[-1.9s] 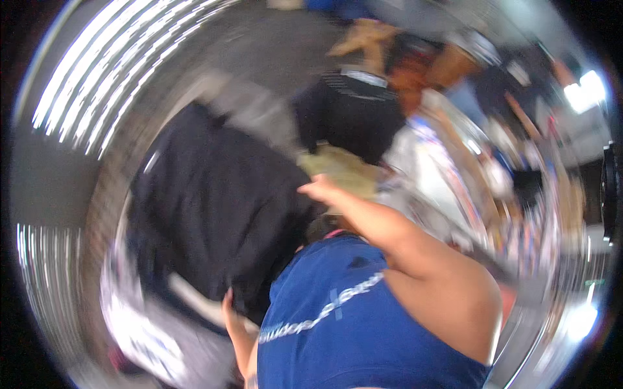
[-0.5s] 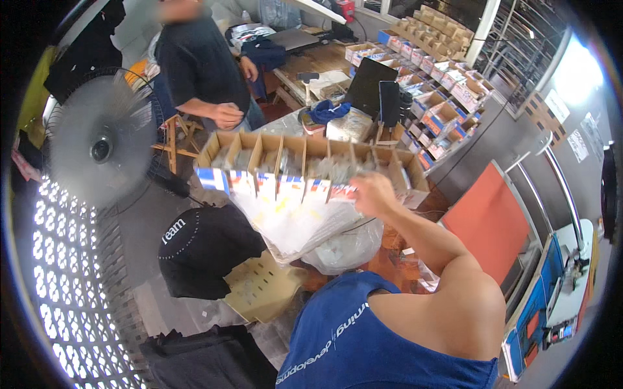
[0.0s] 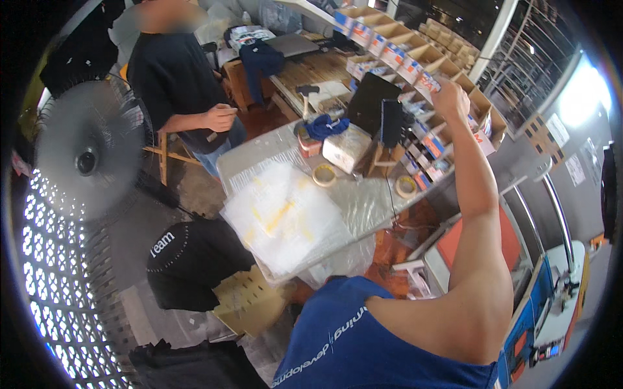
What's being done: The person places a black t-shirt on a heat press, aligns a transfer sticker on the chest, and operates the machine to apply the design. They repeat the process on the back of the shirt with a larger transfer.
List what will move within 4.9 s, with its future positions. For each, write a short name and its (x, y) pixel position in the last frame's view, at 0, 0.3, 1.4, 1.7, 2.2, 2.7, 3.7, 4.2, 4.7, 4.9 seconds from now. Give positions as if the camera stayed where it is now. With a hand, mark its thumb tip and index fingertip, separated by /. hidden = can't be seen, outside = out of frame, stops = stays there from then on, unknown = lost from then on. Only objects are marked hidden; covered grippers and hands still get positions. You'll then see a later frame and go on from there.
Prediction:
long cardboard divider box: (423, 73) (421, 72) (414, 85) (404, 69) stops
stack of black t-shirts: (195, 368) (195, 368) (195, 368) (195, 368) outside outside outside (149, 355) (129, 276) (153, 270)
small clear logo transfer film: hidden hidden hidden hidden outside outside (164, 388) (124, 320) (102, 241) (131, 236)
left hand: (264, 322)/(263, 319) (262, 337)/(259, 336) (297, 374)/(295, 374) (287, 382)/(289, 382) outside outside outside outside/(121, 388) (116, 336)/(115, 324) (147, 310)/(151, 304)
right hand: (437, 91)/(438, 85) (428, 85)/(429, 84) (393, 72)/(393, 70) (305, 221)/(304, 220) (234, 359)/(221, 352) (225, 357)/(221, 340) (230, 363)/(235, 353) (136, 298)/(136, 301) (173, 234)/(163, 228) (203, 222)/(201, 213)

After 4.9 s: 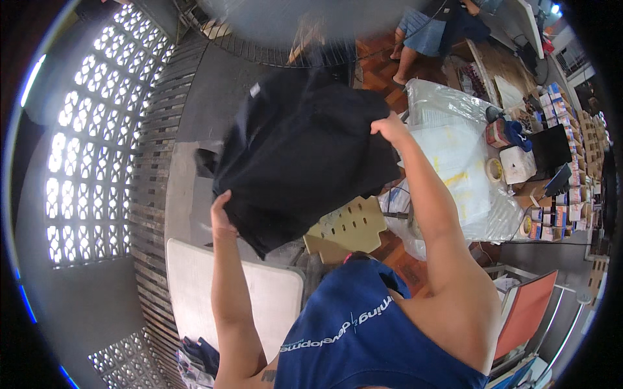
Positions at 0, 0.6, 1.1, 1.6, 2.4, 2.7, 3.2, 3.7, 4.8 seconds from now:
stack of black t-shirts: (302, 156) (267, 192) (241, 165) (300, 190) stops
left hand: (228, 192)/(236, 185) (220, 252)/(222, 235) (168, 207)/(171, 192) (282, 242)/(285, 235) (314, 327)/(310, 325) (376, 346)/(377, 343) (386, 346)/(387, 346) (356, 380)/(357, 378) unknown
right hand: (372, 128)/(368, 114) (318, 153)/(318, 139) (288, 86)/(290, 85) (367, 174)/(361, 173) (341, 234)/(340, 230) (335, 277)/(334, 268) (281, 362)/(278, 357) outside/(275, 377) (340, 374)/(345, 362)

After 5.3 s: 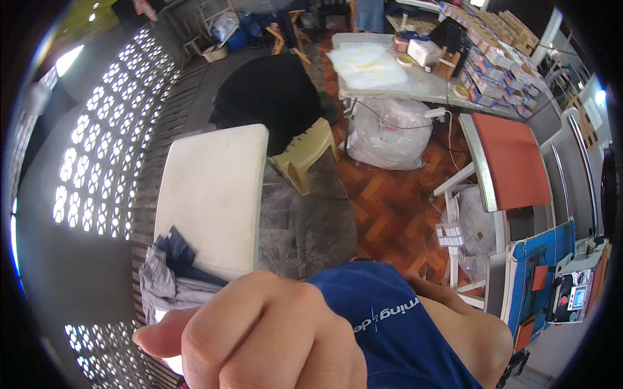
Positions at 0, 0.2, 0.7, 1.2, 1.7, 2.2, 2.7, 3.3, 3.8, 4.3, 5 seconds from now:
black t-shirt with flag patch: hidden hidden hidden hidden hidden (269, 111) (269, 111) (268, 108) (264, 96) (265, 72) (353, 92)
small clear logo transfer film: hidden hidden hidden hidden hidden hidden hidden hidden hidden (257, 43) (341, 35)
left hand: (135, 344)/outside (213, 151)/(248, 287) (256, 10)/(237, 41) (388, 92)/(390, 85) (303, 148)/(300, 151) (237, 92)/(233, 99) (208, 109)/(205, 114) (217, 103)/(211, 109) (223, 92)/(232, 88) (236, 63)/(242, 51) (323, 46)/(345, 49)
right hand: (394, 281)/(399, 280) (388, 280)/(392, 281) (385, 240)/(389, 245) (396, 223)/(396, 226) (403, 209)/(402, 211) (387, 169)/(390, 173) (385, 153)/(387, 158) (372, 144)/(374, 148) (367, 140)/(371, 143) (313, 76)/(315, 75) (346, 13)/(345, 18)

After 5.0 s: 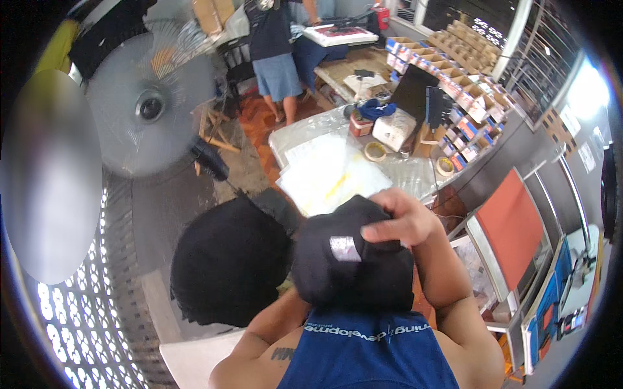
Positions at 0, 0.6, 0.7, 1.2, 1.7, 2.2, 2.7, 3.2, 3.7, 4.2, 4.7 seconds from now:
black t-shirt with flag patch: (350, 261) (345, 267) (352, 265) (351, 279) (351, 285) (351, 287) (353, 284) (346, 282) (329, 257) (355, 247) (383, 310)
small clear logo transfer film: (345, 248) (410, 234) (404, 235) (436, 249) (439, 254) (440, 258) (447, 260) hidden hidden hidden hidden
left hand: (313, 264)/(334, 227) (381, 274)/(399, 247) (383, 276)/(400, 251) (383, 287)/(399, 263) (384, 292)/(399, 270) (386, 292)/(399, 271) (387, 289)/(399, 272) (367, 282)/(376, 269) (308, 224)/(322, 213) (386, 223)/(397, 221) (465, 296)/(465, 297)
right hand: (363, 237)/(354, 233) (413, 268)/(432, 227) (401, 271)/(420, 226) (439, 271)/(449, 252) (440, 269)/(445, 255) (443, 272)/(446, 263) (455, 264)/(456, 257) (413, 246)/(412, 241) (401, 302)/(385, 296) (462, 300)/(464, 289) (489, 305)/(492, 303)

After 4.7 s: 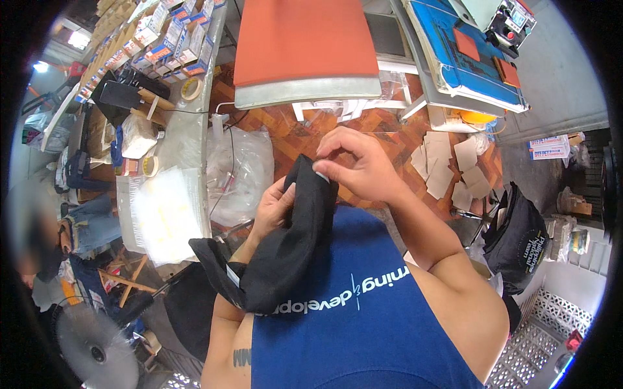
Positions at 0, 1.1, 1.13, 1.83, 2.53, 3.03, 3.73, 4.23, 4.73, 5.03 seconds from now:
black t-shirt with flag patch: (282, 248) (246, 265) (245, 265) (203, 271) (207, 182) (251, 67) (266, 32) (247, 34) outside outside
small clear flag transfer film: (321, 175) (272, 182) (269, 185) hidden hidden hidden hidden hidden hidden hidden
left hand: (290, 184)/(304, 172) (266, 201)/(262, 192) (263, 205)/(259, 195) (215, 233)/(209, 224) (228, 166)/(228, 143) (178, 69)/(182, 62) (319, 51)/(325, 42) (269, 41)/(268, 25) unknown
right hand: (318, 169)/(323, 156) (265, 174)/(270, 181) (262, 179)/(267, 185) (245, 191)/(248, 187) (292, 112)/(293, 116) (394, 34)/(384, 36) (349, 60)/(348, 55) (292, 43)/(284, 50) unknown

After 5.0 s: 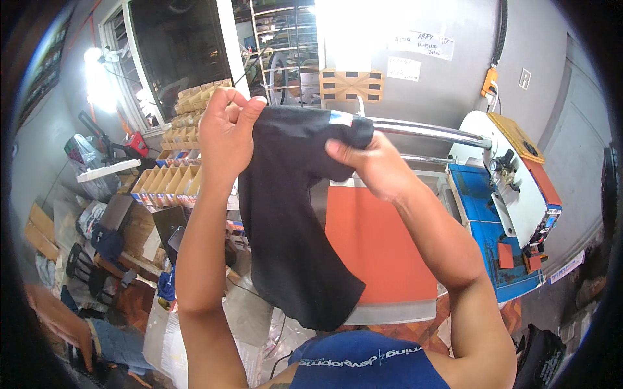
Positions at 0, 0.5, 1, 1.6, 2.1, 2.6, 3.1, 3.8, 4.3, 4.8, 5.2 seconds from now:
black t-shirt with flag patch: (292, 209) (315, 190) (290, 158) (325, 192) (341, 227) (334, 224) stops
blue and white heat press head: (506, 209) (506, 209) (506, 209) (506, 209) (506, 209) (506, 209) (506, 220) (449, 229) (410, 231) (404, 228) (400, 229)
left hand: (257, 101)/(244, 102) (284, 144)/(279, 136) (271, 108)/(265, 100) (326, 162)/(324, 162) (344, 251)/(348, 250) (383, 244)/(381, 224) (388, 263)/(386, 238) (275, 322)/(275, 323) (281, 325)/(279, 322) (201, 237)/(166, 241) (198, 238)/(164, 241)
right hand: (340, 130)/(334, 122) (340, 115)/(334, 115) (334, 99)/(334, 106) (372, 155)/(376, 151) (396, 255)/(391, 253) (534, 246)/(540, 246) (518, 245)/(530, 247) (455, 264)/(495, 239) (415, 267)/(454, 228) (418, 262)/(455, 232) (414, 263)/(453, 233)

